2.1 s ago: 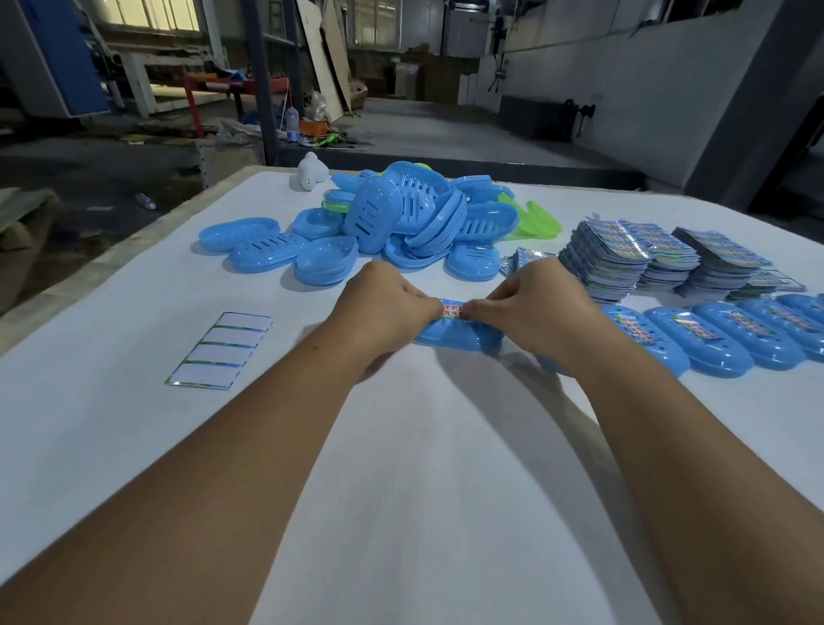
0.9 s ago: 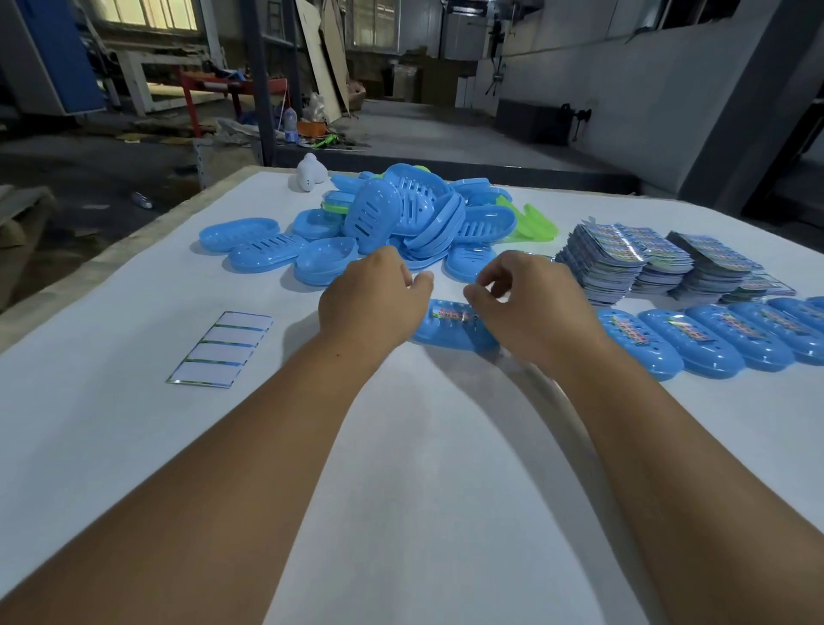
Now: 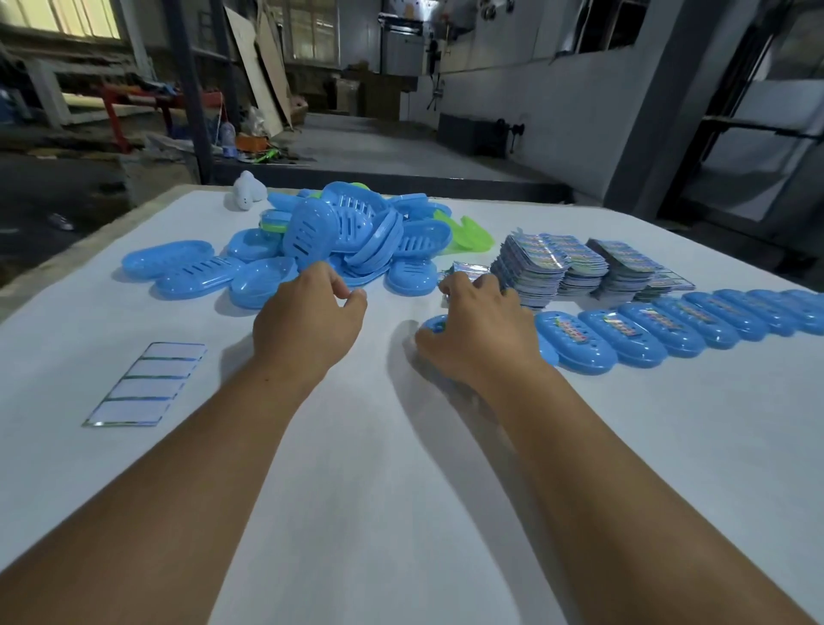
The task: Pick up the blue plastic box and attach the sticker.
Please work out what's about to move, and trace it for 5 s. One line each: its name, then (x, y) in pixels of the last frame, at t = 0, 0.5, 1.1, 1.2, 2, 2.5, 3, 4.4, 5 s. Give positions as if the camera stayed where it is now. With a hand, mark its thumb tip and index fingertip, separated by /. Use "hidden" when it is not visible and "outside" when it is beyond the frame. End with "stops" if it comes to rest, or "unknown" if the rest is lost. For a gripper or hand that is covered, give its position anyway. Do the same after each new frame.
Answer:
blue slotted plastic soap box: (453, 345) hidden hidden hidden hidden hidden (479, 351) stops
blue slotted plastic soap box: (261, 277) (263, 260) (264, 237) (281, 232) (409, 272) (399, 310) (410, 339) (401, 337) (401, 336)
left hand: (358, 287)/(338, 293) (313, 278)/(295, 270) (263, 232)/(257, 250) (266, 219)/(268, 240) (388, 296)/(398, 306) (362, 292)/(352, 319) (405, 354)/(398, 303) (403, 353)/(395, 313) (402, 353)/(395, 312)
right hand: (428, 328)/(448, 294) (436, 315)/(434, 282) (416, 305)/(419, 281) (413, 302)/(417, 277) (386, 294)/(425, 253) (395, 347)/(408, 283) (423, 307)/(421, 277) (452, 290)/(474, 307) (480, 283)/(485, 296)

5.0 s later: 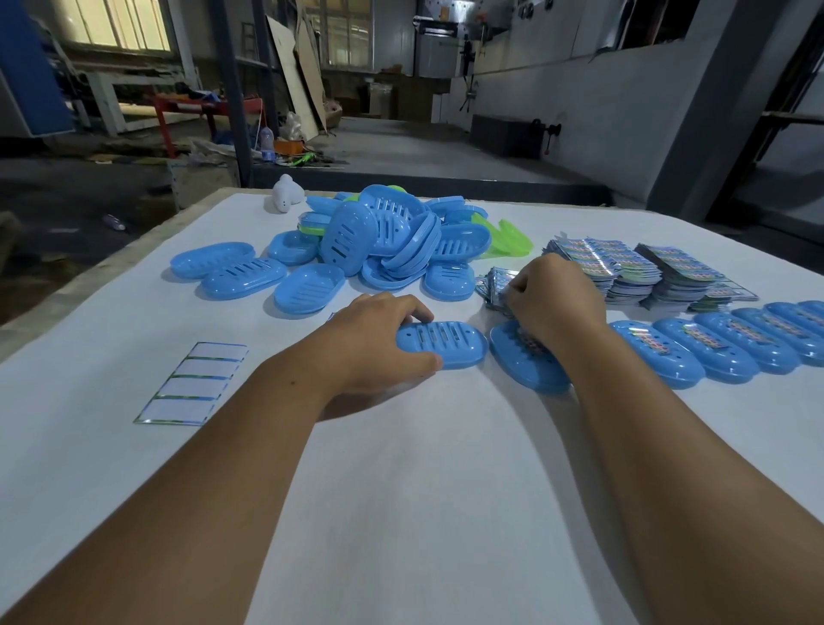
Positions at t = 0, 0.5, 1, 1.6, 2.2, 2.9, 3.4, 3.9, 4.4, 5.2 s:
colorful sticker sheet: (498, 286) (495, 284) (496, 272) (409, 276) (418, 279) (397, 287) (412, 230) (390, 267) (427, 304) (431, 297)
colorful sticker sheet: hidden hidden (496, 272) (407, 267) (459, 252) (481, 280) (471, 278) hidden hidden hidden
left hand: (442, 360)/(433, 317) (444, 359)/(433, 316) (457, 329)/(437, 308) (420, 287)/(418, 308) (413, 295)/(413, 312) (419, 288)/(417, 289) (385, 235)/(406, 277) (373, 254)/(379, 271) (392, 262)/(395, 282) (398, 257)/(402, 278)
right hand: (521, 289)/(527, 303) (505, 281)/(510, 297) (515, 276)/(515, 283) (437, 280)/(424, 284) (487, 259)/(481, 250) (508, 270)/(515, 288) (448, 269)/(444, 247) (420, 277)/(417, 280) (445, 263)/(456, 243) (447, 263)/(457, 242)

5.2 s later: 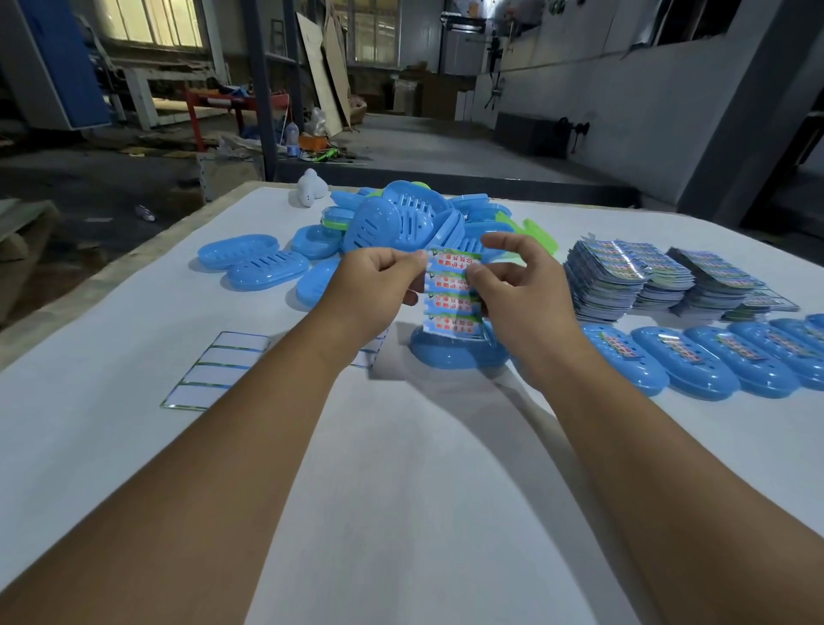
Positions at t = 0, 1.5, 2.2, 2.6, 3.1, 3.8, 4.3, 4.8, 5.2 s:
colorful sticker sheet: (453, 295) (456, 301) (458, 313) (467, 321) (467, 323) (469, 323) (467, 315) (458, 316) (453, 320)
left hand: (421, 254)/(424, 275) (418, 252)/(432, 271) (438, 260)/(444, 276) (446, 273)/(456, 284) (447, 277)/(457, 288) (464, 308)/(460, 287) (451, 292)/(453, 278) (444, 281)/(457, 268) (446, 279)/(453, 257)
right hand: (471, 262)/(482, 240) (465, 266)/(458, 283) (455, 270)/(453, 285) (461, 281)/(443, 290) (460, 286)/(453, 304) (465, 280)/(456, 296) (470, 281)/(452, 298) (462, 276)/(448, 283) (460, 274)/(452, 283)

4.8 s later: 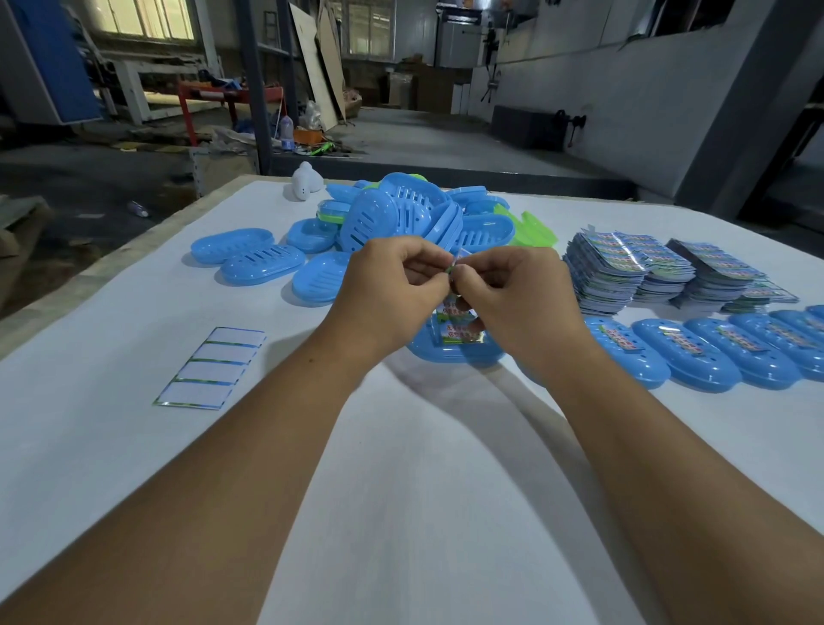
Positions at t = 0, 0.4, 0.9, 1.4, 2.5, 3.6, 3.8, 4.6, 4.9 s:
colorful sticker sheet: (457, 309) (452, 313) (464, 311) (467, 305) (451, 293) (356, 339) (345, 342) stops
left hand: (443, 273)/(456, 261) (445, 272)/(452, 249) (445, 275)/(447, 253) (451, 273)/(450, 256) (438, 265)/(427, 246) (336, 299)/(339, 272) (353, 285)/(352, 274) (453, 261)/(450, 283) (445, 263)/(438, 279)
right hand: (461, 269)/(447, 276) (460, 267)/(451, 276) (459, 279)/(450, 296) (459, 278)/(449, 299) (445, 264)/(446, 293) (472, 277)/(470, 286) (472, 278)/(471, 295) (453, 269)/(450, 290) (474, 268)/(478, 293)

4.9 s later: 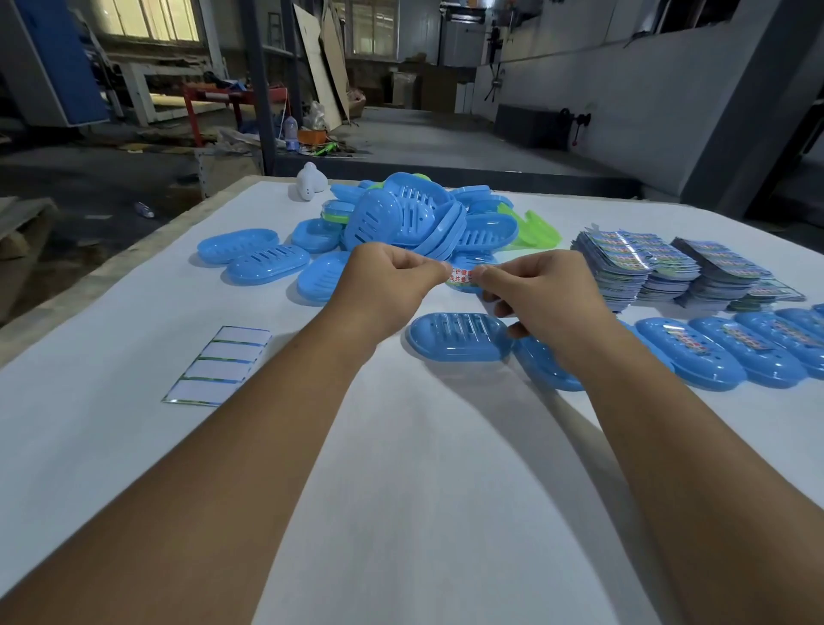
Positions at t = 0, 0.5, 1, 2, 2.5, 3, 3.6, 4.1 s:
blue slotted plastic soap box: (458, 336) (458, 336) (462, 341) (464, 342) (463, 342) (460, 339) (495, 366) hidden
small colorful sticker: (460, 277) (466, 312) (461, 324) (465, 326) (465, 323) (466, 321) hidden hidden
left hand: (447, 262)/(440, 279) (461, 312)/(432, 321) (458, 325)/(432, 331) (455, 316)/(427, 327) (455, 313)/(419, 318) (436, 294)/(421, 288) (417, 283)/(406, 274) (407, 280)/(402, 276)
right hand: (477, 267)/(480, 292) (471, 301)/(498, 328) (469, 317)/(491, 336) (472, 314)/(510, 332) (465, 314)/(500, 319) (446, 329)/(435, 291) (450, 343)/(491, 326) (526, 328)/(512, 300)

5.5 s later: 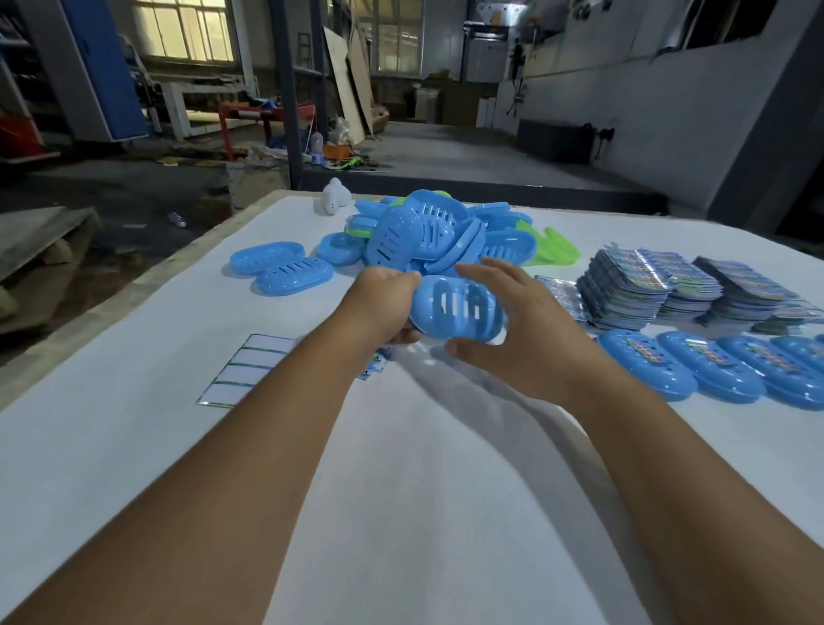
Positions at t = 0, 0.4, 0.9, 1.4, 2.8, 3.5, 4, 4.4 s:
blue slotted plastic soap box: (457, 309) (465, 343) (467, 347) stops
colorful sticker sheet: (372, 360) (372, 360) (373, 352) (440, 320) (481, 330) (487, 335) (476, 335) (472, 317)
small colorful sticker: hidden hidden hidden (442, 281) (469, 287) (470, 291) (471, 293) (483, 276)
left hand: (416, 276)/(426, 290) (396, 277)/(381, 292) (396, 331)/(366, 290) (439, 270)/(425, 269) (463, 291)/(452, 266) (465, 307)/(466, 278) (465, 295)/(464, 279) (446, 282)/(445, 269)
right hand: (446, 349)/(456, 268) (453, 360)/(455, 309) (444, 368)/(452, 313) (455, 302)/(464, 276) (471, 288)/(469, 302) (479, 285)/(471, 306) (486, 292)/(472, 311) (502, 282)/(489, 304)

